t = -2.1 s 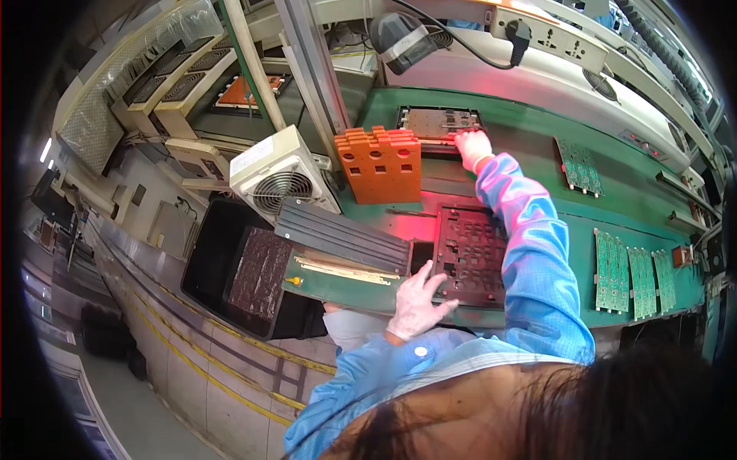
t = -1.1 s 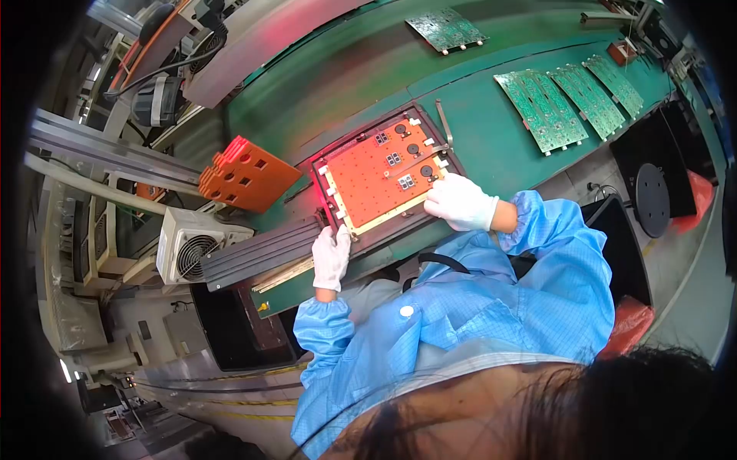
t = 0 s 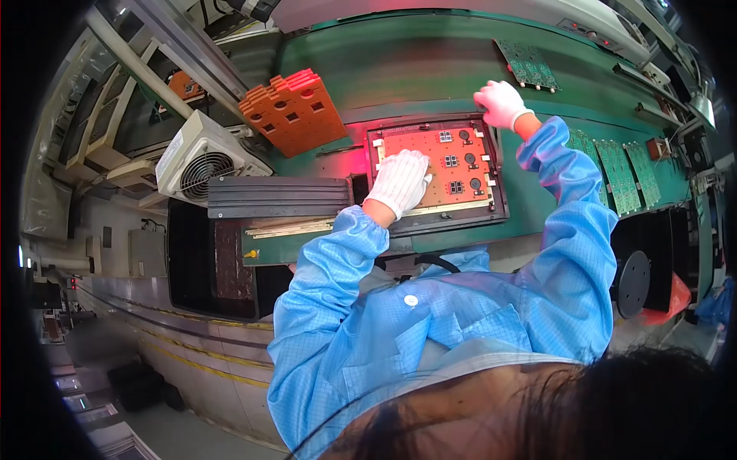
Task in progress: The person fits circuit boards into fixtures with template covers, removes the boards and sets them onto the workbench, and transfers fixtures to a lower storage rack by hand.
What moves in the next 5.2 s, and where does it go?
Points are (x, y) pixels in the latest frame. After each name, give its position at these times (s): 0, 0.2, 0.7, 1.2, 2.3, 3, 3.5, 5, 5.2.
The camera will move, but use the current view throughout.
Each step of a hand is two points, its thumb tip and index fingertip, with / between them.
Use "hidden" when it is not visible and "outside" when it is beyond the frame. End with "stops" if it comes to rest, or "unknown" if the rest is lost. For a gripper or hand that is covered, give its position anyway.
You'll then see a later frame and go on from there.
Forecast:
black board fixture: (434, 170) (434, 170) (434, 174) (434, 174) (435, 185) stops
orange template cover: (435, 167) (435, 167) (435, 167) (435, 167) (433, 169) (434, 168) (418, 121) (298, 121) (298, 121)
cream circuit board: hidden hidden hidden hidden hidden hidden (435, 193) (434, 171) (439, 166)
left hand: (427, 176)/(422, 166) (414, 157)/(412, 155) (381, 132)/(377, 131) (389, 150)/(384, 125) (383, 193)/(387, 176) (382, 198)/(386, 182) (368, 183)/(362, 159) (385, 186)/(383, 179) (382, 187)/(376, 177)
right hand: (489, 112)/(486, 108) (493, 113)/(491, 109) (478, 131)/(475, 119) (495, 200)/(490, 156) (485, 165)/(491, 137) (474, 162)/(483, 138) (474, 112)/(476, 81) (496, 111)/(491, 102) (511, 126)/(505, 118)

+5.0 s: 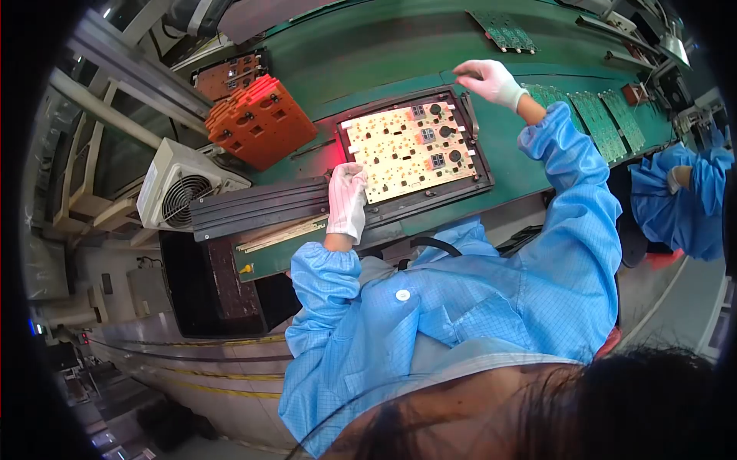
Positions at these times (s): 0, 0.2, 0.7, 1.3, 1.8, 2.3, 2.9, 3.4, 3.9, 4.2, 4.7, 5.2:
cream circuit board: (409, 149) (412, 144) (441, 126) (483, 105) (478, 106) (388, 103) (312, 86) (306, 98) (298, 126) (309, 93) (309, 74) (281, 149)
left hand: (362, 175)/(360, 168) (359, 176)/(352, 168) (374, 152)/(367, 145) (447, 97)/(439, 93) (425, 108)/(415, 96) (284, 129)/(299, 104) (227, 88)/(234, 80) (221, 104)/(234, 91) (215, 126)/(232, 108) (217, 89)/(241, 77) (205, 64)/(240, 56) (222, 172)/(222, 157)
right hand: (461, 80)/(454, 72) (479, 92)/(472, 85) (499, 117)/(488, 113) (511, 135)/(502, 129) (510, 140)/(501, 133) (469, 109)/(439, 103) (397, 73)/(364, 74) (395, 79)/(357, 87) (394, 105)/(360, 107) (414, 72)/(369, 68) (414, 51)/(375, 59) (362, 155)/(352, 147)

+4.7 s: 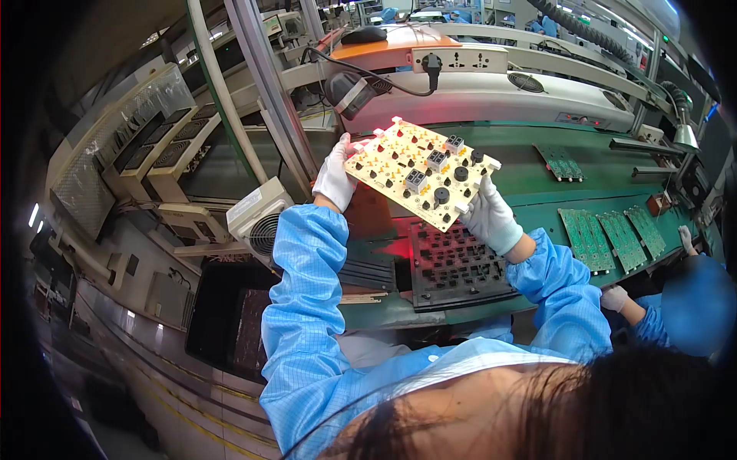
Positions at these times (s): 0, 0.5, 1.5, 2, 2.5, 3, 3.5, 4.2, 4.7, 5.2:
cream circuit board: (421, 172) (390, 218) (346, 228) (340, 281) (344, 246) (335, 289) (386, 282) (479, 252) (521, 269) (520, 258)
green circuit board: (585, 239) (585, 239) (585, 239) (585, 239) (585, 239) (585, 239) (585, 239) (593, 237) (602, 230) (603, 226)
left hand: (342, 137)/(366, 143) (331, 220)/(328, 211) (296, 234)/(291, 224) (299, 257)/(291, 260) (296, 212)/(299, 227) (291, 262)/(293, 267) (340, 302)/(351, 290) (453, 234)/(459, 238) (506, 227)/(512, 225) (522, 209)/(517, 209)
right hand: (486, 172)/(461, 174) (435, 243)/(427, 237) (393, 235)/(390, 232) (387, 279)/(392, 288) (391, 254)/(393, 258) (384, 289)/(387, 291) (460, 253)/(450, 250) (571, 241)/(570, 224) (583, 233)/(580, 217) (577, 237)/(567, 228)

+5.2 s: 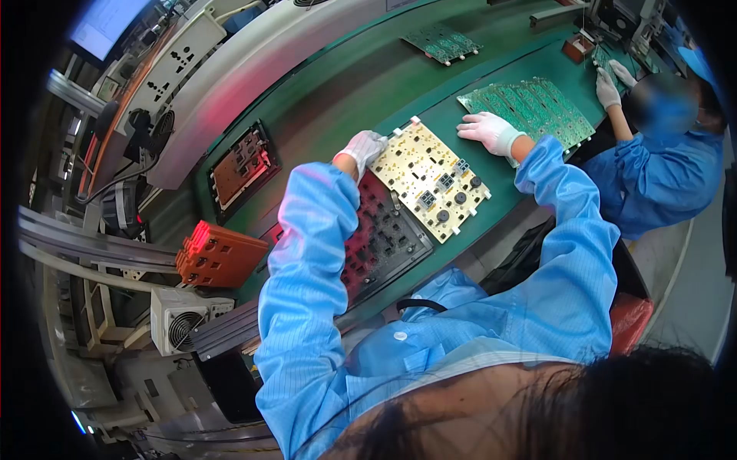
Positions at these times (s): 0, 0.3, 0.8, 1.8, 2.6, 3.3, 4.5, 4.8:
cream circuit board: (428, 179) (442, 172) (433, 161) hidden (409, 204) stops
black board fixture: (243, 169) (243, 169) (243, 169) (243, 169) (278, 157) (339, 230) (354, 232) (356, 232)
orange template cover: (241, 168) (241, 168) (241, 168) (241, 168) (269, 159) (326, 233) (324, 251) (324, 251)
green circuit board: (510, 115) (501, 128) stops
left hand: (386, 146)/(382, 146) (402, 136)/(399, 139) (347, 163)/(337, 143) (309, 309)/(294, 300) (289, 304)/(279, 295) (294, 289)/(295, 297) (277, 249)/(277, 242) (288, 283)/(271, 269)
right hand: (479, 139)/(461, 135) (475, 126)/(459, 117) (426, 202)/(418, 187) (289, 171)/(288, 153) (307, 145)/(321, 140) (405, 228)/(412, 218) (352, 160)/(348, 151) (353, 174)/(343, 163)

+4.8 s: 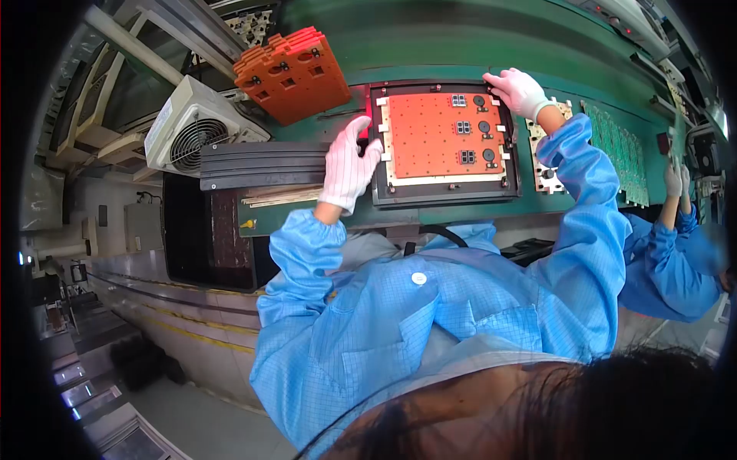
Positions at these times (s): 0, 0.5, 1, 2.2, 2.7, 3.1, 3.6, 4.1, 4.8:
orange template cover: (444, 136) (444, 136) (441, 132) (230, 119) (195, 123) stops
cream circuit board: hidden hidden hidden (428, 150) (403, 64) (392, 41) (395, 41) (362, 93) (286, 125)
left hand: (377, 145)/(364, 121) (386, 176)/(366, 139) (378, 169)/(390, 138) (391, 149)/(388, 138) (324, 57)/(318, 46) (293, 36)/(297, 24) (284, 28)/(305, 17) (281, 116)/(284, 108) (220, 154)/(209, 147)
right hand: (491, 91)/(485, 76) (508, 179)/(511, 127) (492, 138)/(494, 105) (290, 64)/(260, 54) outside (484, 38)/(467, 39) (497, 41)/(474, 32) (445, 108)/(432, 91) (353, 143)/(347, 122)

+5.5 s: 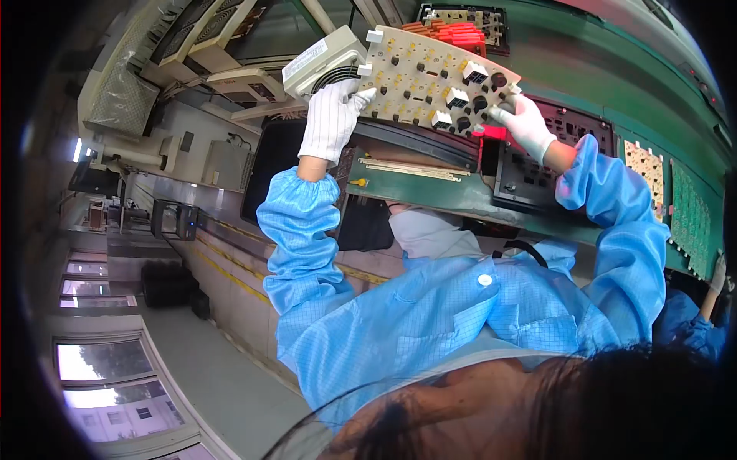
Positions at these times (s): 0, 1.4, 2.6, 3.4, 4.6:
black board fixture: (550, 155) (550, 155) (550, 155) (554, 160) (360, 200)
cream circuit board: (438, 83) (425, 129) (564, 69) (589, 54) (604, 74)
left hand: (369, 94)/(357, 87) (366, 86)/(362, 111) (476, 164)/(470, 143) (518, 155)/(519, 153) (338, 292)/(338, 285)
right hand: (491, 111)/(490, 95) (478, 159)/(477, 166) (620, 90)/(626, 75) (598, 76)/(605, 72) (489, 90)/(496, 42)

